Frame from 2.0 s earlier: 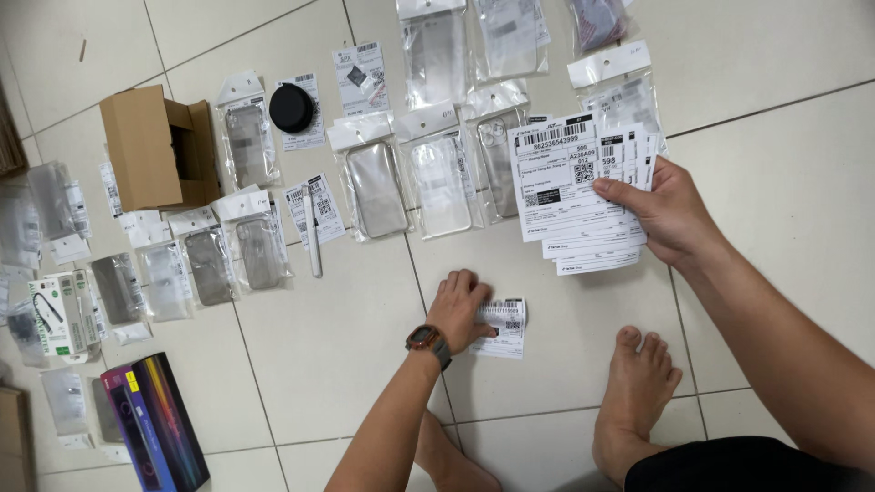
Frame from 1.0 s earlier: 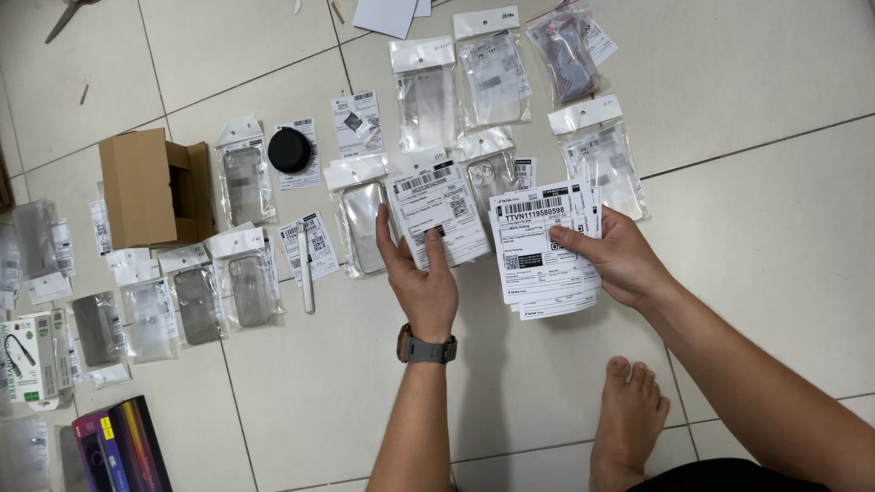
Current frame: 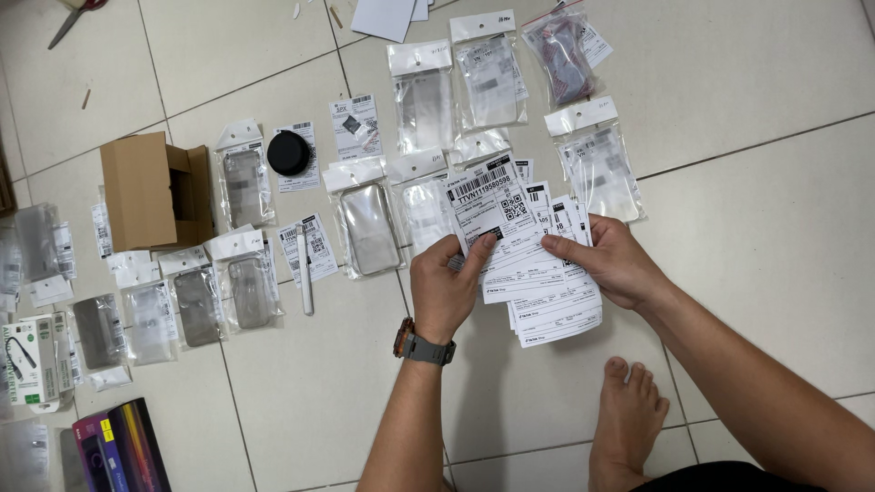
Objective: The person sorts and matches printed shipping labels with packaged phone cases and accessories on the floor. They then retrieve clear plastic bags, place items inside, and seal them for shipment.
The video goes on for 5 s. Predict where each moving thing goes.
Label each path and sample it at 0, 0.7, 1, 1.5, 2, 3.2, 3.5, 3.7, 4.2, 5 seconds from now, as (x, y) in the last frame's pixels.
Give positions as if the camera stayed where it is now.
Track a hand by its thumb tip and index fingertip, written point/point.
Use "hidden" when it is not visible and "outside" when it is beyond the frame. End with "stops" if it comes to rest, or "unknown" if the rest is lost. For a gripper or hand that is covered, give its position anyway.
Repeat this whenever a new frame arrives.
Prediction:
stack of shipping labels: (544, 267) (540, 266) (536, 286) (521, 276) hidden outside hidden hidden hidden hidden
shipping label with numeric barcode: hidden (384, 216) (488, 200) (430, 167) hidden hidden hidden hidden hidden hidden
left hand: (490, 238)/(480, 260) (389, 227)/(387, 222) (485, 246)/(481, 224) (387, 223)/(330, 155) unknown
right hand: (551, 241)/(542, 236) (546, 247)/(544, 243) (531, 257)/(529, 253) (517, 233)/(515, 224) unknown

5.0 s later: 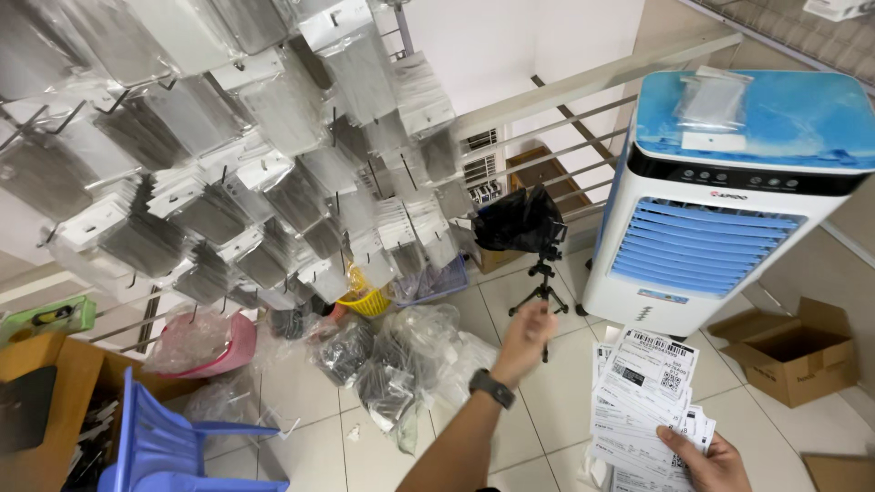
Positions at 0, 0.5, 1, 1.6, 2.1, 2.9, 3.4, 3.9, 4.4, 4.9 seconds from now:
stack of shipping labels: (647, 417) (563, 337) (523, 296) (521, 280) (528, 262) (534, 264) (523, 267) (493, 278) (468, 335) (399, 342)
shipping label with numeric barcode: (649, 372) (577, 296) (533, 259) (535, 244) (544, 229) (553, 226) (540, 230) (505, 234) (473, 281) (394, 297)
bagged gray phone case: hidden hidden (399, 181) (453, 161) (455, 148) (495, 235) hidden hidden hidden hidden
left hand: (557, 314)/(550, 299) (397, 130)/(375, 117) (389, 177)/(382, 160) (455, 181)/(449, 178) (459, 165)/(453, 166) (502, 241)/(497, 201) (511, 263)/(522, 242) (481, 281)/(490, 252) (438, 338)/(448, 295) (338, 329)/(346, 302)
right hand: (665, 430)/(661, 417) (574, 344)/(579, 344) (534, 298)/(535, 302) (530, 285)/(534, 286) (538, 269)/(541, 268) (545, 272)/(549, 267) (535, 272)/(537, 267) (507, 284)/(510, 277) (487, 343)/(485, 331) (409, 344)/(413, 338)

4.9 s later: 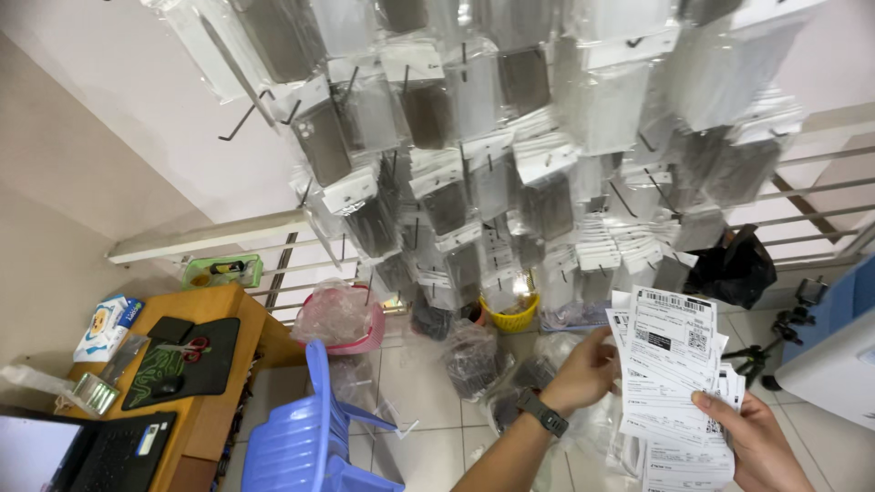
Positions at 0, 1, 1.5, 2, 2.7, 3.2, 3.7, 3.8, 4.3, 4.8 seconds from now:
stack of shipping labels: (675, 391) (625, 331) (604, 327) (603, 323) (620, 348) (634, 355) (688, 406) (700, 419) outside outside
shipping label with numeric barcode: (671, 335) (638, 300) (613, 292) (612, 297) (647, 303) (674, 306) (745, 360) (761, 373) outside outside
bagged translucent phone case: (369, 109) outside (347, 7) outside outside (496, 65) (578, 153) (596, 173) outside outside
left hand: (626, 362)/(623, 330) outside outside outside outside (412, 7)/(406, 5) (488, 130)/(476, 122) (579, 217)/(571, 209) outside outside
right hand: (702, 399)/(692, 391) (630, 353)/(641, 343) (615, 347)/(620, 339) (610, 344)/(623, 332) (638, 362)/(644, 355) (656, 374)/(656, 362) (715, 436)/(718, 417) (727, 454)/(730, 433) outside outside

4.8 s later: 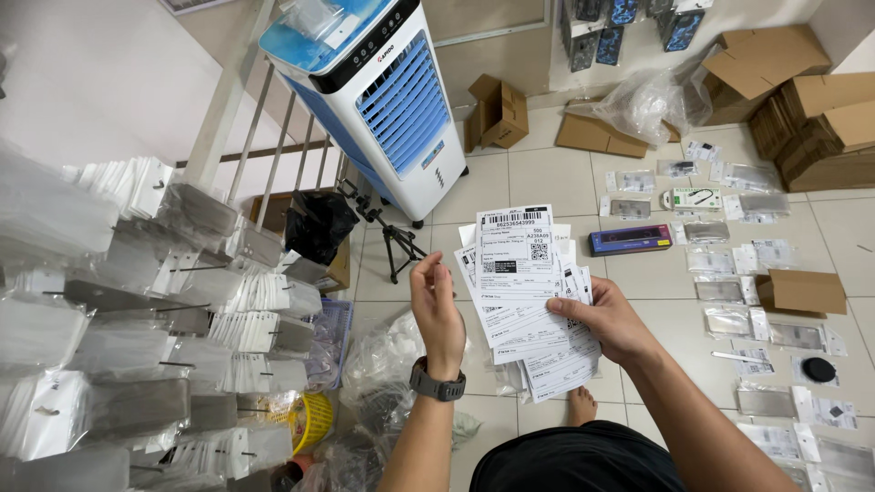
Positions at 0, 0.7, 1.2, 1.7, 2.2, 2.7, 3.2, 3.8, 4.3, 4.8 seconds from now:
stack of shipping labels: (530, 305) (530, 297) (529, 294) (612, 258) (749, 300) (720, 370) (684, 385) (661, 368) (655, 336) (669, 332)
shipping label with numeric barcode: (515, 250) (511, 230) (523, 245) (626, 206) (790, 264) (760, 357) (714, 377) (686, 356) (677, 324) (693, 314)
bagged gray phone case: hidden hidden hidden hidden hidden hidden (706, 339) (672, 317) (663, 299) (672, 304)
bagged translucent phone case: (558, 243) (511, 226) (482, 216) (573, 181) (736, 248) (753, 357) (725, 368) (701, 348) (691, 321) (705, 333)
colorful speaker box: (630, 241) (630, 241) (630, 241) (630, 241) (630, 241) (630, 241) (639, 248) (597, 253) (564, 225) (620, 235)
left hand: (461, 268)/(451, 250) (503, 263)/(484, 243) (509, 265)/(493, 227) (609, 222)/(565, 177) (785, 260)/(772, 204) (742, 359)/(761, 334) (649, 270)/(666, 238) (589, 265)/(596, 244) (555, 236)/(552, 214) (672, 313)/(675, 308)
right hand: (554, 305)/(546, 297) (556, 288)/(543, 282) (545, 271)/(529, 272) (637, 239)/(610, 244) (737, 318)/(728, 313) (721, 381)/(720, 379) (698, 387)/(699, 384) (674, 373)/(674, 370) (666, 340)/(666, 340) (672, 340)/(673, 340)

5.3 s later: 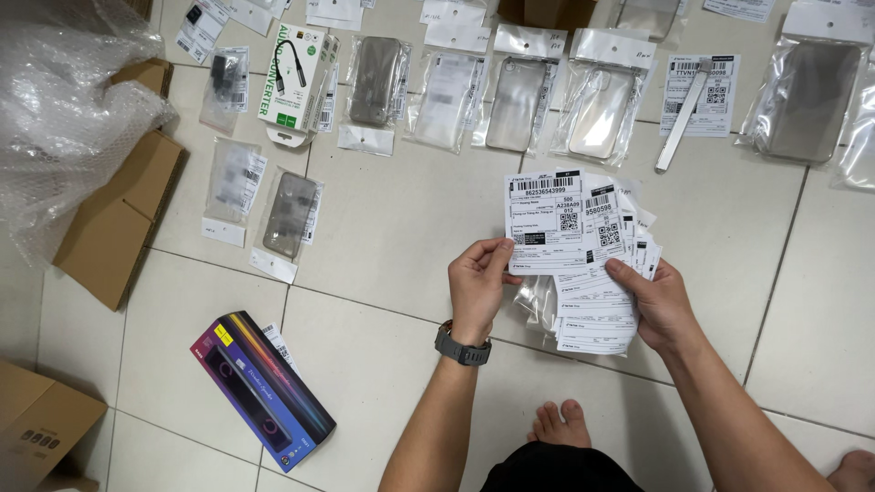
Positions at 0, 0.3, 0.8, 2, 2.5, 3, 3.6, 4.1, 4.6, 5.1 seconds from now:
stack of shipping labels: (602, 271) (623, 271) (693, 312) (661, 337) (685, 328) (650, 330) (599, 293) (644, 316) (633, 312) (610, 309)
shipping label with numeric barcode: (545, 223) (535, 215) (496, 232) (496, 232) hidden hidden hidden hidden hidden hidden
shipping label with TTVN barcode: (604, 232) (618, 235) hidden hidden hidden hidden (593, 251) (536, 229) (501, 300) (495, 335)
shipping label with numeric barcode: hidden hidden hidden hidden hidden hidden hidden hidden (625, 293) (604, 289)
bagged clear phone case: hidden hidden (616, 300) (567, 288) (455, 252) (352, 221) stops
bagged gray phone case: (536, 301) (555, 292) (591, 294) (588, 347) stops
bagged translucent phone case: (605, 235) (622, 261) (650, 302) (635, 292) (636, 318) (606, 317) (638, 248) (649, 258) (640, 251) (619, 244)
left hand: (507, 242)/(514, 240) (496, 237)/(503, 236) (535, 274)/(510, 248) (530, 303)/(512, 261) (438, 250)/(442, 241) (347, 219)/(329, 196) (492, 250)/(485, 228) (508, 237)/(512, 240) (474, 304)/(471, 307) (563, 309)/(558, 302)
right hand: (613, 264)/(610, 255) (640, 263)/(634, 252) (695, 299)/(682, 298) (687, 329)/(657, 303) (706, 322)/(681, 304) (665, 321)/(653, 309) (633, 279)/(621, 275) (669, 288)/(658, 285) (652, 297)/(646, 289) (629, 293)/(626, 285)

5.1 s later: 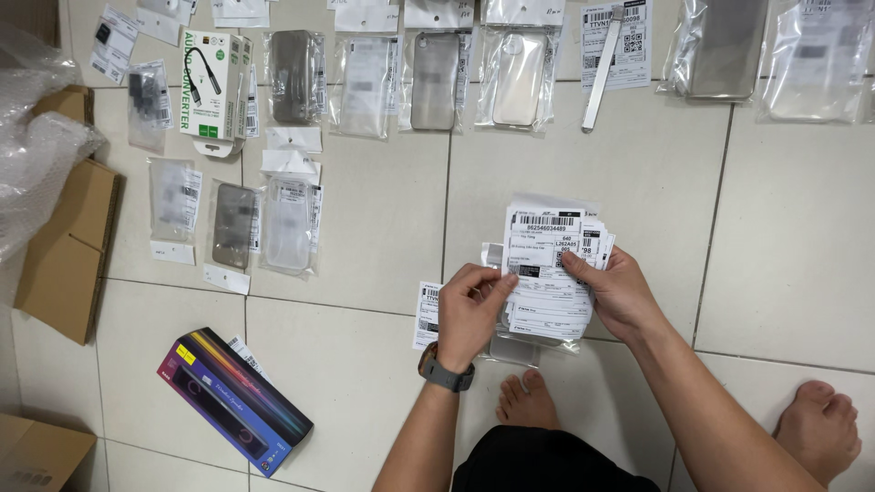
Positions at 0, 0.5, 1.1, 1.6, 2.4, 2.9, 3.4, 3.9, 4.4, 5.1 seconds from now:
stack of shipping labels: (552, 273) (645, 296) (656, 277) (652, 281) (633, 286) (624, 284) (591, 281) (576, 271) (595, 271) (608, 263)
shipping label with numeric barcode: (544, 254) (376, 194) (374, 195) (374, 195) (374, 195) (374, 195) hidden hidden hidden hidden
shipping label with TTVN barcode: hidden hidden hidden hidden (642, 274) (632, 269) (594, 265) (572, 255) (449, 190) hidden
bagged gray phone case: (514, 350) (514, 350) (503, 309) (504, 310) (529, 304) (468, 262) (365, 193) (349, 202) stops
bagged translucent phone case: (554, 208) (618, 277) (629, 254) (625, 256) (607, 264) (593, 264) (580, 218) (583, 206) (598, 210) (453, 209)
left hand: (504, 281)/(500, 274) (366, 205)/(351, 214) (513, 314)/(479, 302) (507, 313)/(476, 301) (540, 319)/(511, 287) (472, 268)/(431, 229) (398, 214)/(360, 172) (521, 260)/(504, 227) (431, 191)/(422, 194) (459, 218)/(438, 191)
right hand: (567, 256)/(566, 247) (675, 263)/(663, 256) (692, 245)/(682, 245) (688, 249)/(678, 256) (663, 257)/(646, 246) (643, 254)/(629, 244) (611, 257)/(602, 247) (591, 247)/(591, 237) (611, 255)/(606, 244) (639, 244)/(625, 236)

